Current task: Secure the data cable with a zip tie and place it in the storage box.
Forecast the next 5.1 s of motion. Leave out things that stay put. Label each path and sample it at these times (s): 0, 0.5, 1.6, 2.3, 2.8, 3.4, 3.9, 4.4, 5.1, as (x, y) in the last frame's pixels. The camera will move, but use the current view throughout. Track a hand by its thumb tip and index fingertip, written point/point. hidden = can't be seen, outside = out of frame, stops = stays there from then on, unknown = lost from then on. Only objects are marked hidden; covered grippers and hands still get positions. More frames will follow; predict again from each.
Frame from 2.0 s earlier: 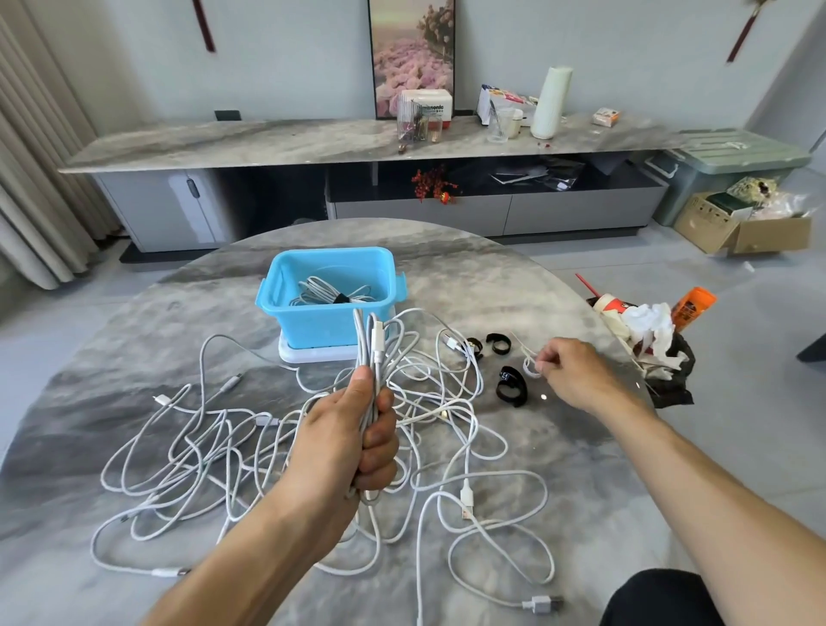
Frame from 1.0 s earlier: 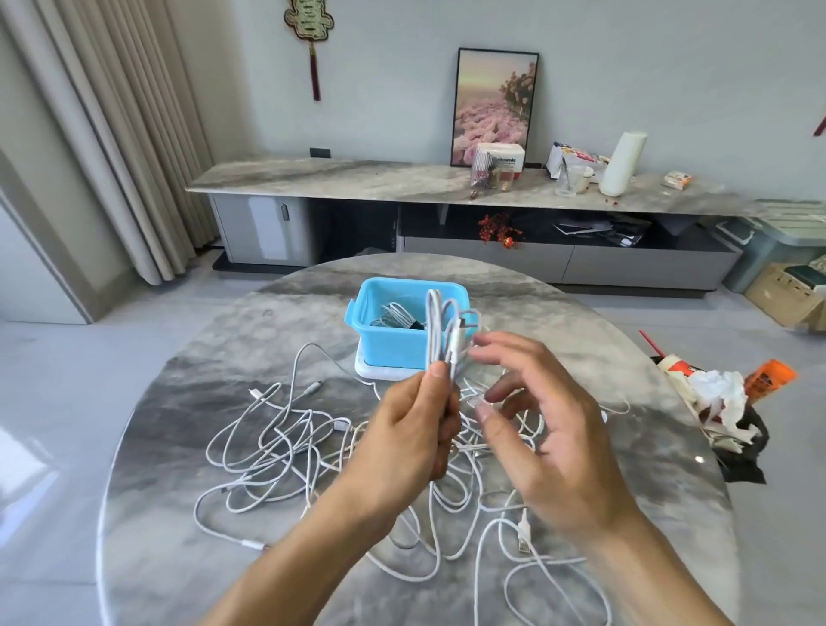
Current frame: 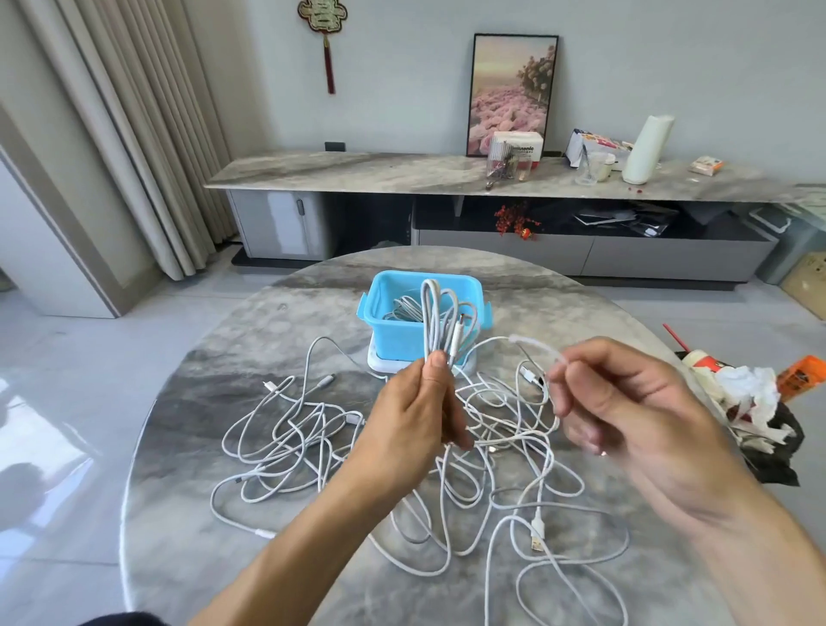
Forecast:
white data cable: (440, 351) (481, 390) (490, 378) (437, 341) (491, 381) (557, 471) (531, 445) (504, 397) (498, 393)
white zip tie: (552, 355) (476, 399) (481, 390) (402, 340) (446, 374) (516, 388) (512, 379) (479, 388) (473, 387)
left hand: (449, 354)/(458, 412) (477, 396)/(485, 448) (475, 376)/(493, 464) (411, 326)/(403, 394) (468, 366)/(457, 410) (518, 426)/(496, 469) (495, 397)/(487, 424) (460, 364)/(452, 407) (459, 362)/(446, 408)
right hand: (550, 385)/(533, 395) (484, 407)/(475, 418) (482, 409)/(464, 399) (473, 421)/(474, 419) (494, 413)/(479, 403) (536, 409)/(493, 394) (587, 416)/(531, 397) (559, 399)/(517, 391) (560, 412)/(513, 400)

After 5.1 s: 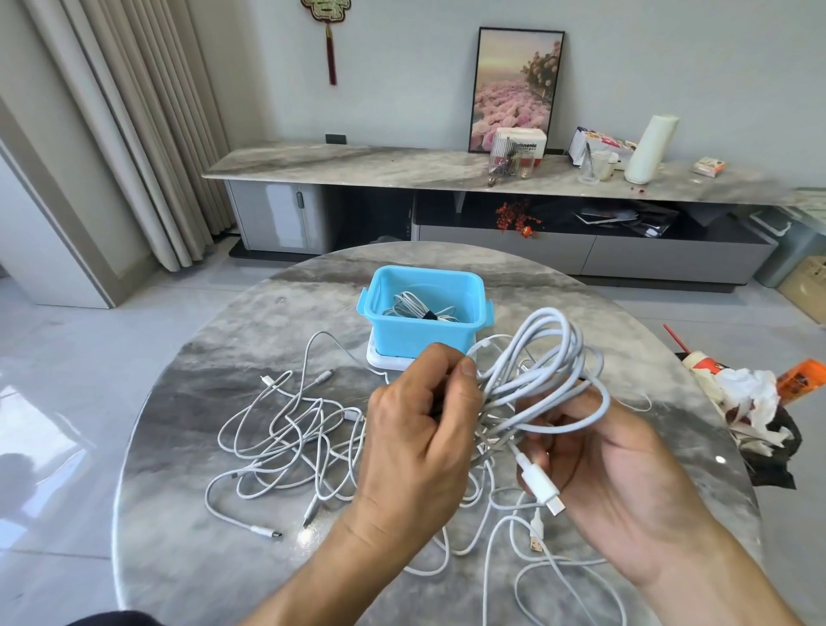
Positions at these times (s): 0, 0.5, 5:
white data cable: (506, 394) (573, 473) (474, 394)
white zip tie: (480, 387) (556, 428) (480, 366)
left hand: (466, 361)/(452, 408) (522, 422)/(521, 434) (464, 394)/(477, 394)
right hand: (573, 415)/(521, 401) (534, 388)/(525, 402) (506, 398)/(497, 428)

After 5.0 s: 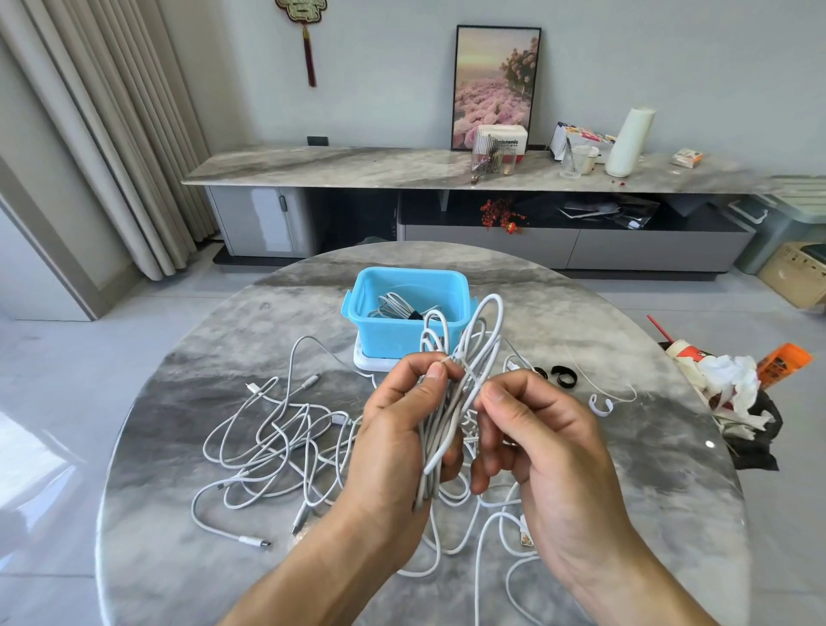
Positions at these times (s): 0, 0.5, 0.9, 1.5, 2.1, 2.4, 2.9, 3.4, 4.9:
white data cable: (454, 394) (459, 393) (465, 392) (462, 374) (452, 379) (432, 378) (453, 404) (464, 439) (435, 424)
white zip tie: (460, 365) (466, 365) (476, 373) (495, 394) (470, 394) (481, 390) (478, 409) (473, 441) (453, 421)
left hand: (446, 394)/(459, 393) (455, 394)/(470, 386) (463, 394)/(479, 391) (483, 410)/(502, 398) (453, 424)/(461, 391) (436, 417)/(438, 386) (493, 438)/(487, 391) (513, 480)/(517, 440) (459, 438)/(473, 432)
right hand: (483, 396)/(476, 427) (485, 395)/(477, 419) (488, 396)/(491, 398) (507, 381)/(508, 398) (513, 386)/(506, 403) (551, 371)/(539, 387) (555, 355)/(563, 367) (543, 356)/(554, 374) (478, 416)/(483, 435)

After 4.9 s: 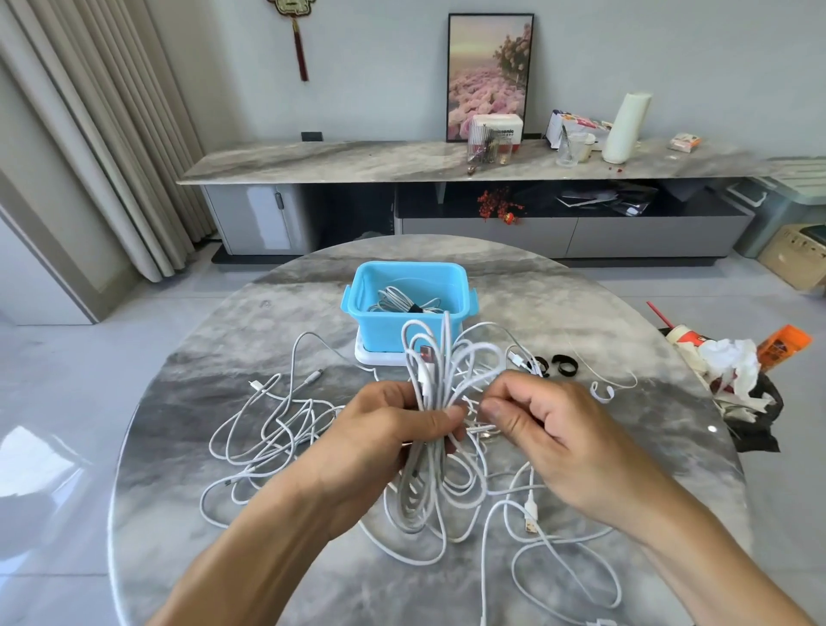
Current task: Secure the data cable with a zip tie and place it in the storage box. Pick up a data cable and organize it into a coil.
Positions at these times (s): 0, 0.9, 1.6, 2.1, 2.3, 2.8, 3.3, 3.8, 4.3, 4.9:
white data cable: (436, 413) (432, 308) stops
white data cable: (552, 545) (552, 545) (552, 545) (554, 574) (565, 494) (542, 372) (492, 345) (461, 347) (493, 365) (474, 356)
left hand: (460, 426)/(474, 420) (412, 312)/(410, 313) (412, 320)/(412, 318) (491, 511)/(504, 495) (493, 403)/(499, 407) (530, 425)/(528, 413) (468, 339)/(482, 375) (451, 331)/(486, 335) (472, 344)/(503, 377) (461, 352)/(471, 375)
right hand: (479, 404)/(485, 424) (452, 303)/(442, 302) (455, 337)/(458, 328) (535, 518)/(535, 495) (546, 462)/(550, 480) (601, 306)/(584, 315) (554, 344)/(566, 341) (482, 366)/(478, 365) (465, 383)/(469, 390) (517, 370)/(492, 340)

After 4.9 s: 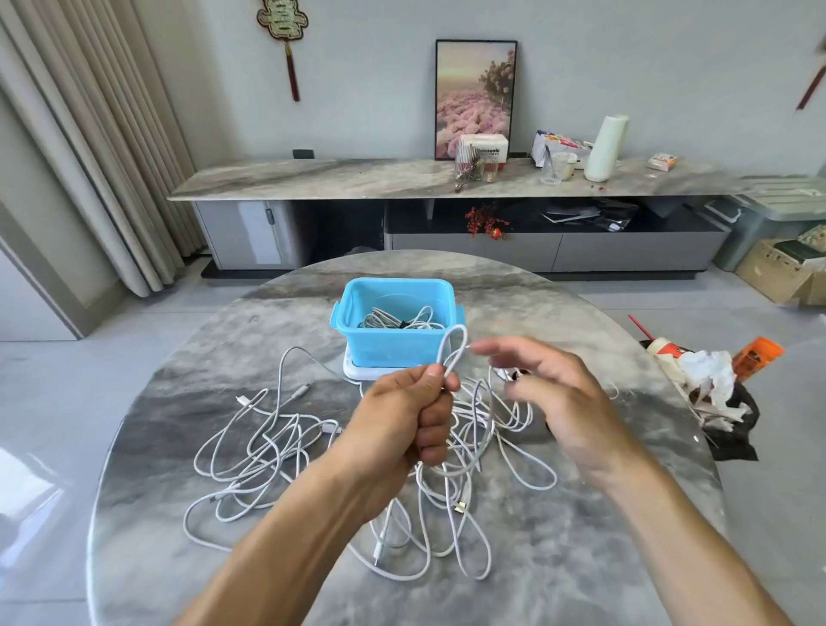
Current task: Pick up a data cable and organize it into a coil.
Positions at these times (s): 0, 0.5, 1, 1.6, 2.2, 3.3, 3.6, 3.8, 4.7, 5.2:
white data cable: (445, 372) (412, 362) (499, 402) (477, 398) (496, 418) (360, 324) (478, 368) (470, 370) (467, 379) (471, 404)
left hand: (442, 366)/(451, 388) (406, 351)/(423, 378) (494, 407)/(483, 441) (473, 389)/(474, 432) (493, 395)/(506, 449) (366, 311)/(382, 354) (457, 372)/(447, 418) (452, 365)/(442, 404) (458, 362)/(467, 422) (472, 370)/(504, 430)
right hand: (496, 383)/(472, 354) (490, 405)/(494, 408) (523, 384)/(543, 374) (488, 368)/(509, 374) (530, 319)/(501, 385) (492, 401)/(515, 418) (529, 347)/(505, 361) (510, 355)/(478, 351) (503, 355)/(506, 345) (491, 364)/(471, 387)

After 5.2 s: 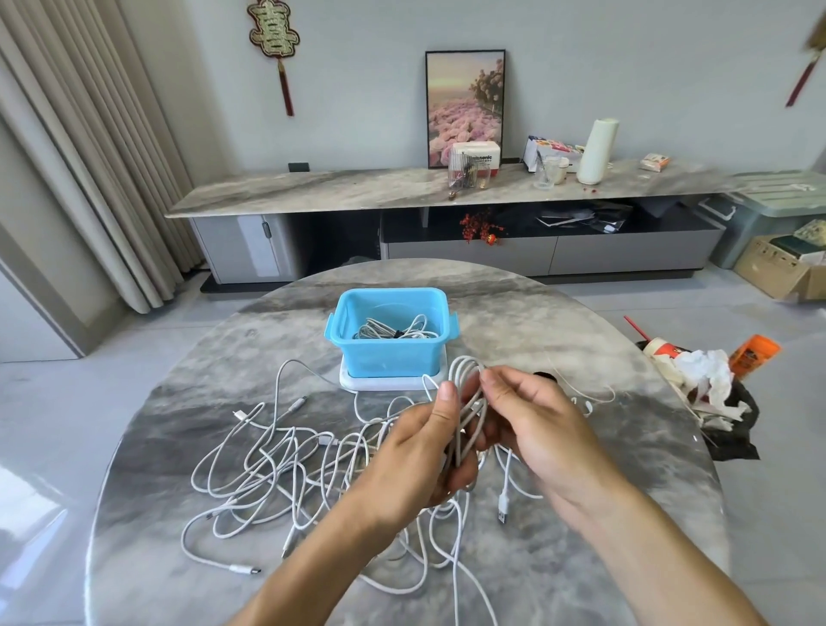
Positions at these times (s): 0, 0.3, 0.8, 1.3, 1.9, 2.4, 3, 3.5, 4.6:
white data cable: (462, 413) (468, 398) (464, 399) (484, 433) (463, 444) (387, 357) (291, 313) (457, 388) (454, 399)
left hand: (458, 380)/(491, 439) (466, 391)/(474, 444) (454, 377)/(463, 429) (497, 412)/(501, 462) (479, 412)/(488, 444) (383, 333)/(397, 378) (302, 294)/(319, 337) (484, 416)/(462, 427) (454, 450)/(455, 440)
right hand: (478, 373)/(459, 397) (484, 360)/(468, 394) (487, 361)/(467, 376) (501, 344)/(479, 379) (477, 349)/(466, 391) (398, 430)/(387, 447) (461, 389)/(478, 400) (501, 364)/(478, 353) (468, 373)/(472, 378)

